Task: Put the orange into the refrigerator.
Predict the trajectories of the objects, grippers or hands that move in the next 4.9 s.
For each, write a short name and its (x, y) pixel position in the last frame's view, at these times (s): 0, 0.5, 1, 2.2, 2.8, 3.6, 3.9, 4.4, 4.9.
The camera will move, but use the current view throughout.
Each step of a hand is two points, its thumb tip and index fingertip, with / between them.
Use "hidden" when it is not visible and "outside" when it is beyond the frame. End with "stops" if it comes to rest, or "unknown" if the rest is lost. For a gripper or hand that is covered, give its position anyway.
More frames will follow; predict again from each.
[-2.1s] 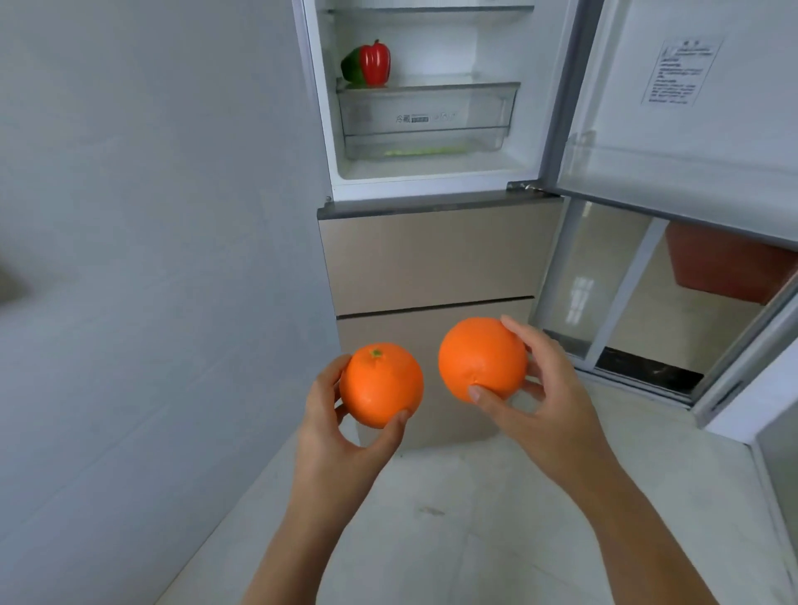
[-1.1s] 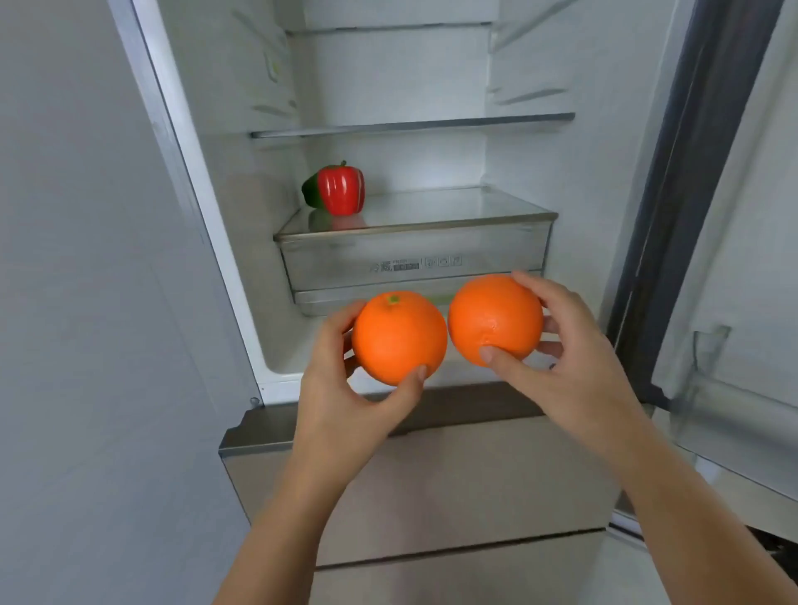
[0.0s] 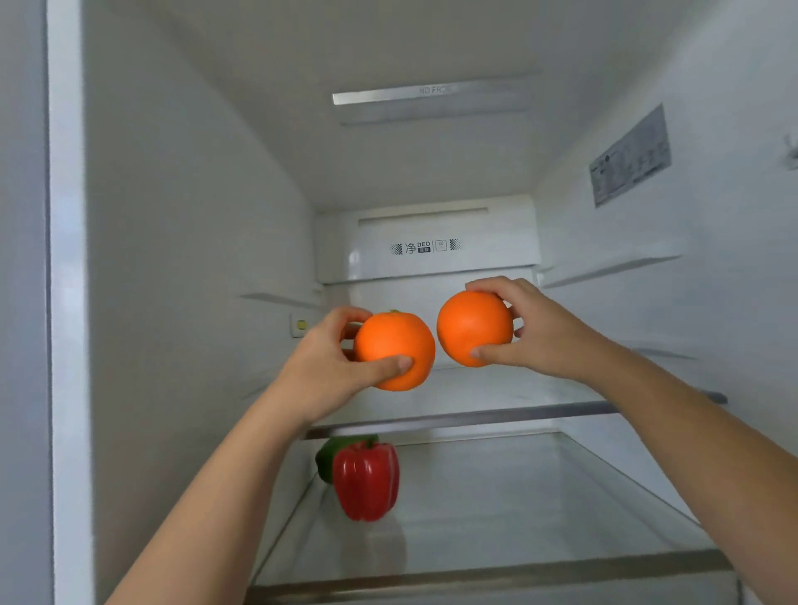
round orange: (475, 328) (464, 347) (461, 356) (468, 356) (458, 359) (458, 359) (458, 359) hidden hidden
left hand: (408, 359)/(381, 312) (402, 359)/(390, 326) (406, 373)/(394, 340) (408, 366)/(385, 328) (405, 348)/(375, 297) outside/(281, 566) outside unknown
right hand: (468, 352)/(463, 283) (466, 357)/(453, 317) (460, 358)/(448, 322) (459, 355)/(448, 314) (441, 337)/(434, 297) (312, 599)/(306, 520) outside unknown

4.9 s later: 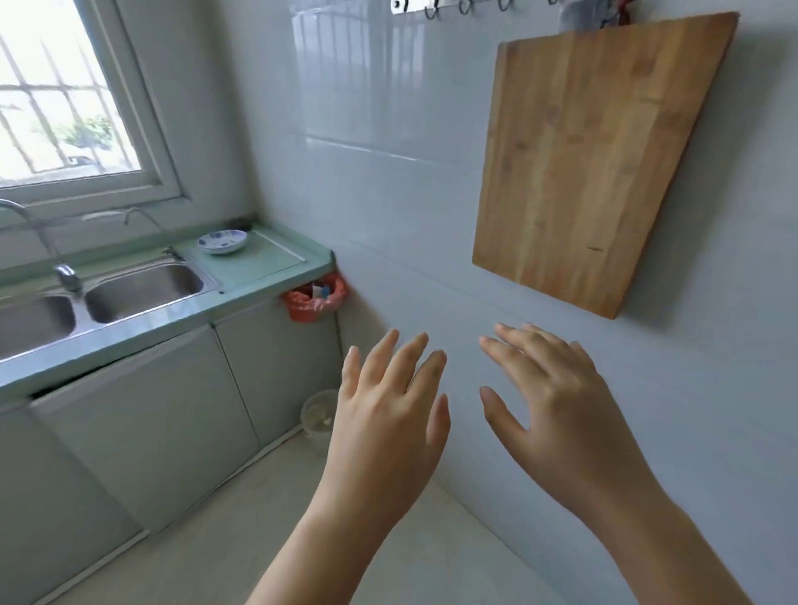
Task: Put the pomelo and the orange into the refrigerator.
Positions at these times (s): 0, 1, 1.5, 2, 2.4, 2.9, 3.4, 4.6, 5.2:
left hand: (437, 394)/(435, 361) outside outside outside outside outside outside outside outside
right hand: (488, 383)/(487, 343) outside outside outside outside outside outside outside outside

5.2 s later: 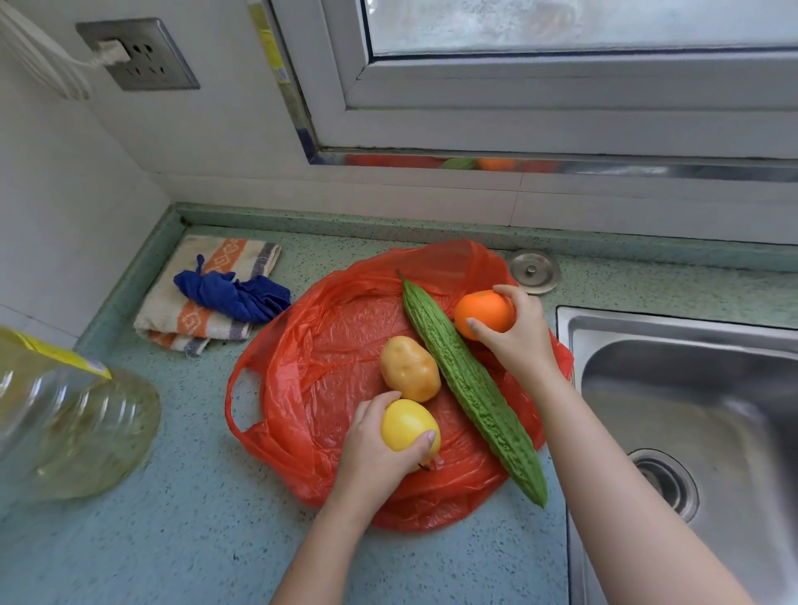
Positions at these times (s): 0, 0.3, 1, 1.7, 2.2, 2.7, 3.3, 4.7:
yellow pomelo: (410, 429) (404, 431) outside hidden hidden hidden hidden hidden
flattened orange: (484, 314) (505, 328) outside hidden hidden hidden hidden hidden
left hand: (433, 431)/(404, 387) (438, 437)/(404, 385) outside/(403, 577) unknown
right hand: (468, 321)/(491, 285) (482, 340)/(514, 291) outside unknown

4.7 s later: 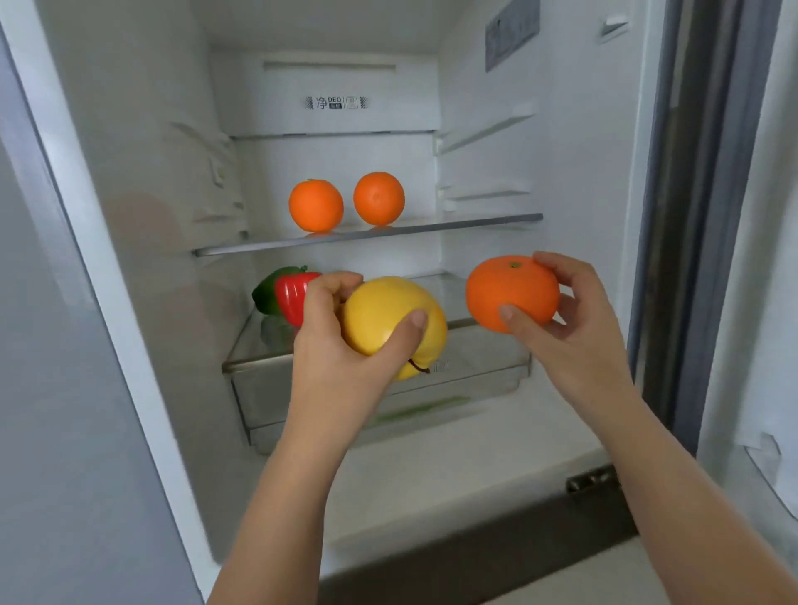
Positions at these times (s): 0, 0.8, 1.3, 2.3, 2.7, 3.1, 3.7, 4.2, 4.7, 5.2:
yellow pomelo: (394, 327) (357, 184) (368, 198) (365, 198) (365, 197) (356, 199) (356, 199) (356, 199) (356, 199) hidden
flattened orange: (512, 293) (437, 193) (428, 198) (432, 201) (432, 200) (433, 202) (433, 202) (433, 202) (433, 202) hidden
left hand: (421, 322)/(372, 281) (381, 168)/(347, 141) (394, 186)/(365, 159) (392, 208)/(367, 149) (394, 210)/(369, 150) (392, 207)/(364, 149) (378, 184)/(349, 148) (421, 322)/(411, 299) (552, 440)/(548, 411) unknown
right hand: (488, 313)/(535, 252) (423, 206)/(434, 163) (421, 199)/(424, 167) (420, 204)/(427, 164) (423, 201)/(429, 161) (427, 189)/(429, 153) (420, 217)/(420, 185) (455, 315)/(459, 285) (599, 445)/(602, 404) unknown

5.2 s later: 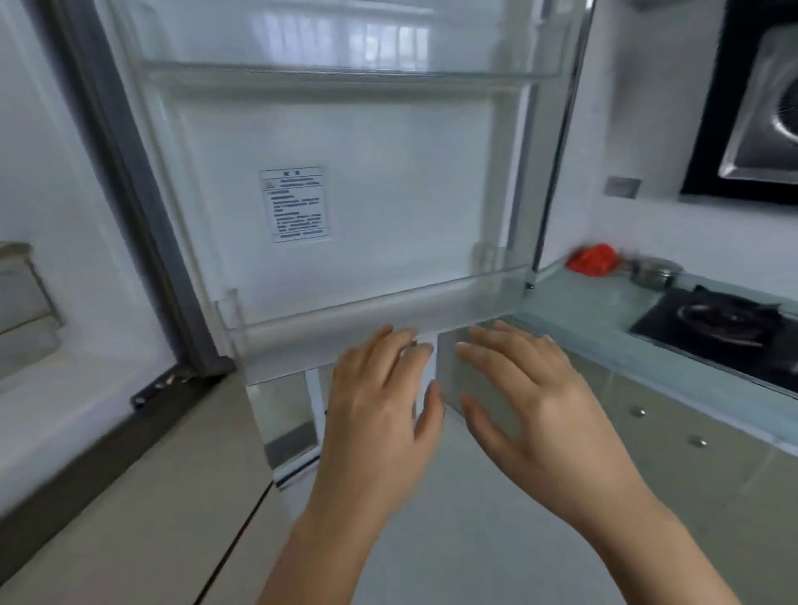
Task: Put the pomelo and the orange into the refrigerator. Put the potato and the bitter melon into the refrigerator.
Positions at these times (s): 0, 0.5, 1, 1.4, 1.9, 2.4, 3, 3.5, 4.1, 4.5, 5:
left hand: (430, 377)/(424, 350) outside outside outside unknown
right hand: (464, 391)/(458, 349) outside outside unknown

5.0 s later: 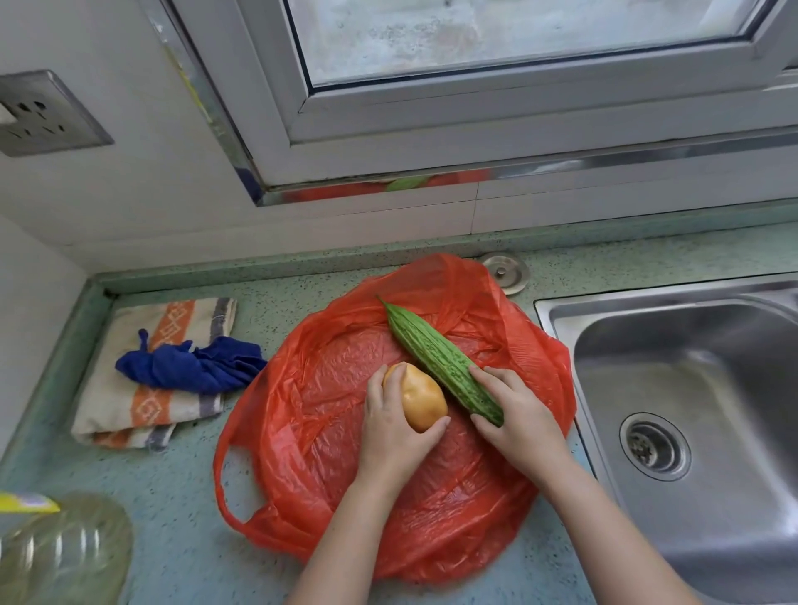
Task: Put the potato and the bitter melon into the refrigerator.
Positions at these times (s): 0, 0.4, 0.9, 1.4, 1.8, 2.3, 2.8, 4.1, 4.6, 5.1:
potato: (415, 397) (410, 406) (433, 442) outside outside hidden hidden hidden hidden hidden
green bitter melon: (460, 375) (463, 380) (504, 398) (671, 572) outside hidden hidden hidden hidden hidden
left hand: (449, 418)/(405, 360) (445, 429)/(396, 362) (480, 482)/(425, 385) outside/(520, 536) outside unknown
right hand: (471, 411)/(468, 359) (475, 423)/(470, 366) (514, 459)/(517, 388) outside/(721, 584) unknown

